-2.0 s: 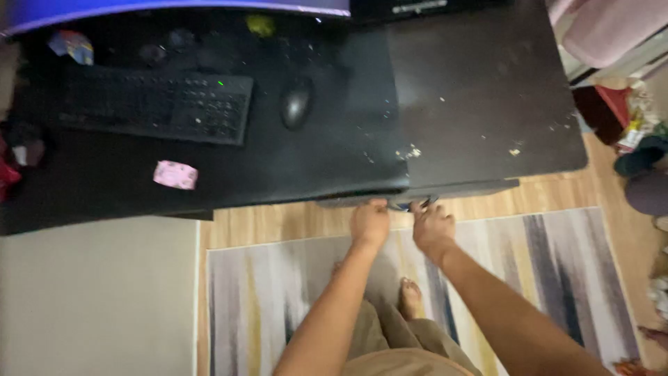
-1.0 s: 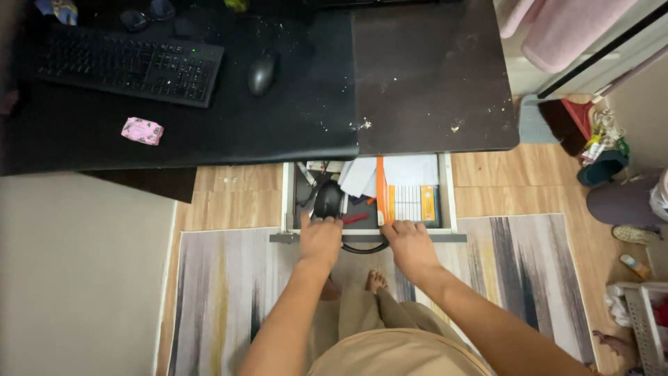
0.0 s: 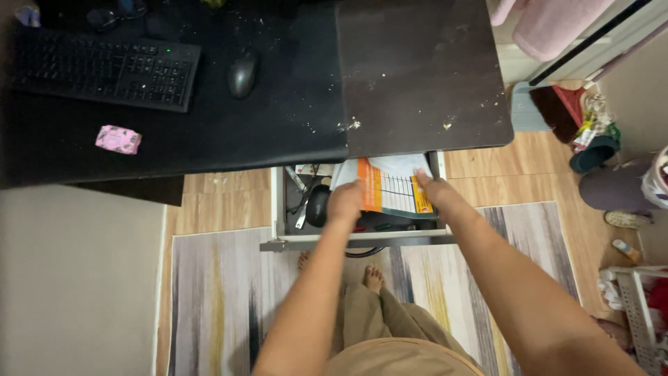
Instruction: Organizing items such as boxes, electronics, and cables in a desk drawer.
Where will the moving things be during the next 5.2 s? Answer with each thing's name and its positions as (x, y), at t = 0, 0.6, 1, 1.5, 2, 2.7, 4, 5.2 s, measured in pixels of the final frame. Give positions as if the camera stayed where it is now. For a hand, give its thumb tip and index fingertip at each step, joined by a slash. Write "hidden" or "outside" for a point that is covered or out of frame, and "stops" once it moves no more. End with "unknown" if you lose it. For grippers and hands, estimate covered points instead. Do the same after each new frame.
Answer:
orange booklet with a white note: (395, 188) (375, 199) (363, 117) (338, 66) stops
stack of white papers: (345, 174) (345, 174) (345, 174) (345, 174) (345, 174) (368, 185) (369, 176) (324, 56)
left hand: (361, 181)/(363, 196) (302, 180)/(318, 186) (324, 148)/(319, 134) (308, 89)/(302, 76) (331, 115)/(336, 110) (360, 192)/(346, 177) (354, 179)/(359, 170) (329, 107)/(323, 82)
right hand: (417, 171)/(421, 186) (421, 194)/(419, 180) (400, 130)/(399, 125) (376, 86)/(373, 85) (379, 135)/(376, 132) (381, 183)/(395, 178) (376, 185)/(379, 170) (362, 88)/(367, 82)

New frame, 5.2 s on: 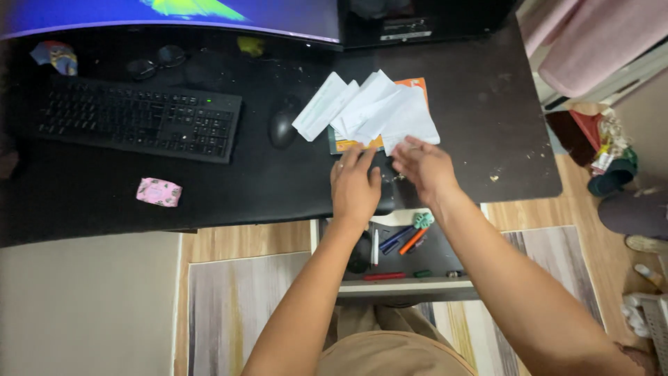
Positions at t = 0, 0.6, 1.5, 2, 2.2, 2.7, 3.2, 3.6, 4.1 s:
black wireless mouse: (361, 252) (361, 239) (369, 245) (374, 216) (370, 181) (363, 162) stops
left hand: (377, 173)/(370, 147) (373, 264)/(360, 227) (373, 251)/(356, 238) (362, 224)/(363, 205) (359, 185)/(349, 170) (364, 185)/(360, 161) (382, 250)/(384, 245) (395, 256)/(377, 227) (390, 243)/(368, 225)
right hand: (407, 148)/(408, 139) (386, 251)/(383, 244) (375, 252)/(383, 240) (385, 211)/(391, 199) (377, 180)/(392, 172) (383, 168)/(389, 155) (414, 246)/(403, 236) (416, 247)/(403, 240) (414, 249)/(409, 235)

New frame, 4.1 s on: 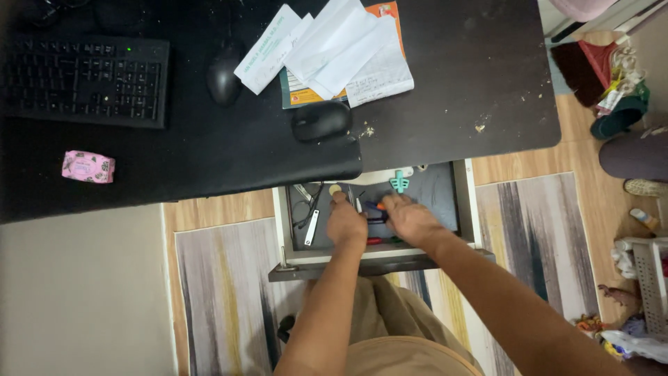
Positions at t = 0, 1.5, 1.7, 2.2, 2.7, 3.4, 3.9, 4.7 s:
bunch of orange and blue pens: (378, 211) (394, 232) (377, 240) (297, 192) (279, 105) (272, 109) stops
red pen: (374, 241) (374, 241) (374, 241) (374, 241) (374, 241) (374, 241) (374, 241) (348, 242)
left hand: (364, 213)/(340, 194) (368, 218)/(363, 211) (360, 200)/(375, 209) (310, 160)/(320, 153) (293, 119)/(294, 93) (362, 167)/(379, 150) (370, 220)/(375, 214) (336, 253)/(338, 248)
right hand: (390, 219)/(386, 203) (388, 224)/(390, 227) (379, 216)/(366, 213) (326, 168)/(322, 151) (302, 107)/(316, 82) (399, 157)/(389, 156) (436, 234)/(434, 230) (356, 232)/(344, 210)

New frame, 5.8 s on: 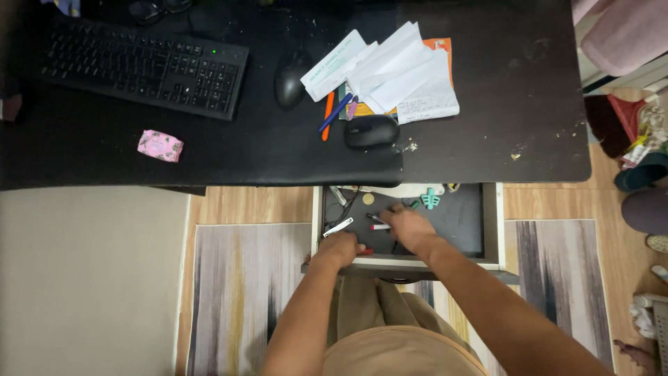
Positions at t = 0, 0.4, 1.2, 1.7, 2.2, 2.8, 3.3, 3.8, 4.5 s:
red pen: (363, 252) (366, 221) (355, 108) (347, 111) stops
clear ballpoint pen: (376, 218) (368, 210) (387, 121) (364, 84) stops
thin-framed eyeglasses: (341, 210) (341, 210) (341, 210) (341, 210) (341, 210) (350, 207) (357, 210) (401, 197) (442, 108)
left hand: (364, 247)/(354, 245) (362, 210)/(360, 227) (347, 106)/(351, 103) (361, 121)/(363, 114) (345, 205)/(346, 200) (342, 219)/(334, 204) (352, 224)/(348, 206) (392, 224)/(399, 199) (429, 129)/(430, 103)
right hand: (395, 231)/(384, 218) (377, 221)/(375, 211) (377, 113)/(381, 120) (378, 124)/(372, 125) (385, 202)/(381, 202) (352, 208)/(352, 208) (363, 209)/(362, 212) (410, 201)/(401, 202) (446, 126)/(439, 116)

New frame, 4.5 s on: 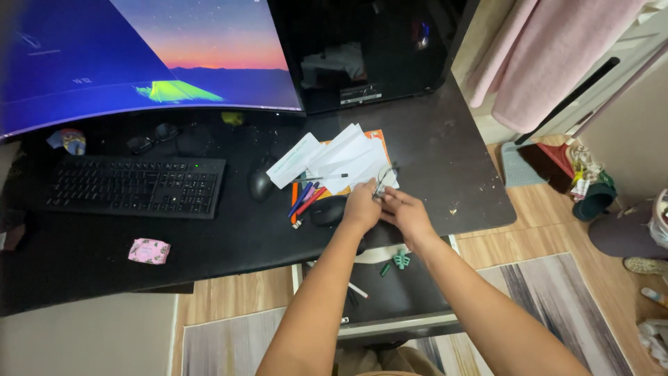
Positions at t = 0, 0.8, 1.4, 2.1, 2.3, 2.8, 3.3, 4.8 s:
thin-framed eyeglasses: (384, 183) (371, 175) stops
white pen: (358, 290) (353, 283) (349, 278) (356, 271) (365, 277) (384, 260) (355, 195) (334, 189)
teal leaf-shaped clip: (401, 259) (401, 259) (387, 261) (381, 259) (383, 265) (395, 272) (367, 194) (347, 182)
small green cap: (384, 269) (384, 269) hidden hidden hidden (395, 275) (366, 191) hidden
large silver nail clipper: (343, 320) (343, 320) (343, 320) (343, 320) (343, 320) (343, 320) (343, 320) (316, 318)
left hand: (378, 200)/(374, 180) (362, 283)/(377, 271) (361, 280)/(338, 276) (356, 281)/(350, 277) (368, 286)/(360, 283) (386, 272)/(386, 267) (359, 197)/(360, 196) (307, 296)/(309, 283)
right hand: (388, 196)/(383, 189) (405, 265)/(401, 255) (384, 278)/(377, 267) (380, 282)/(372, 268) (380, 284)/(374, 274) (398, 263)/(391, 260) (367, 195)/(360, 187) (324, 319)/(317, 310)

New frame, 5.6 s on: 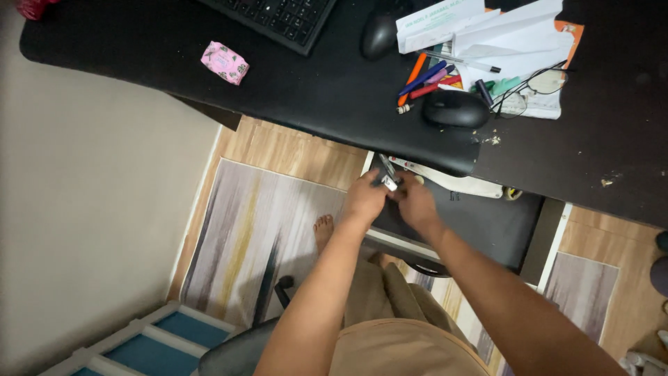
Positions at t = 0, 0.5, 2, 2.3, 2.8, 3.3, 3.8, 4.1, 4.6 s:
large silver nail clipper: (389, 181) (384, 175) (418, 81) (419, 70) (415, 76) stops
small silver nail clipper: (386, 165) (382, 174) (412, 73) (411, 66) (405, 72) stops
cream face mask with black loops: (457, 183) (457, 183) (457, 183) (457, 183) (457, 183) (471, 182) (462, 182) (440, 205) (484, 183)
left hand: (384, 186)/(377, 169) (390, 197)/(378, 177) (406, 84)/(404, 79) (416, 84)/(406, 64) (429, 151)/(429, 144) (415, 203)/(409, 186) (408, 211)/(398, 196) (408, 212)/(398, 196) (481, 192)/(480, 184)
right hand: (391, 193)/(396, 180) (387, 178)/(391, 165) (419, 91)/(433, 74) (423, 86)/(432, 65) (430, 171)/(427, 157) (467, 200)/(471, 177) (445, 178)/(442, 176) (439, 199)/(427, 188) (510, 181)/(499, 169)

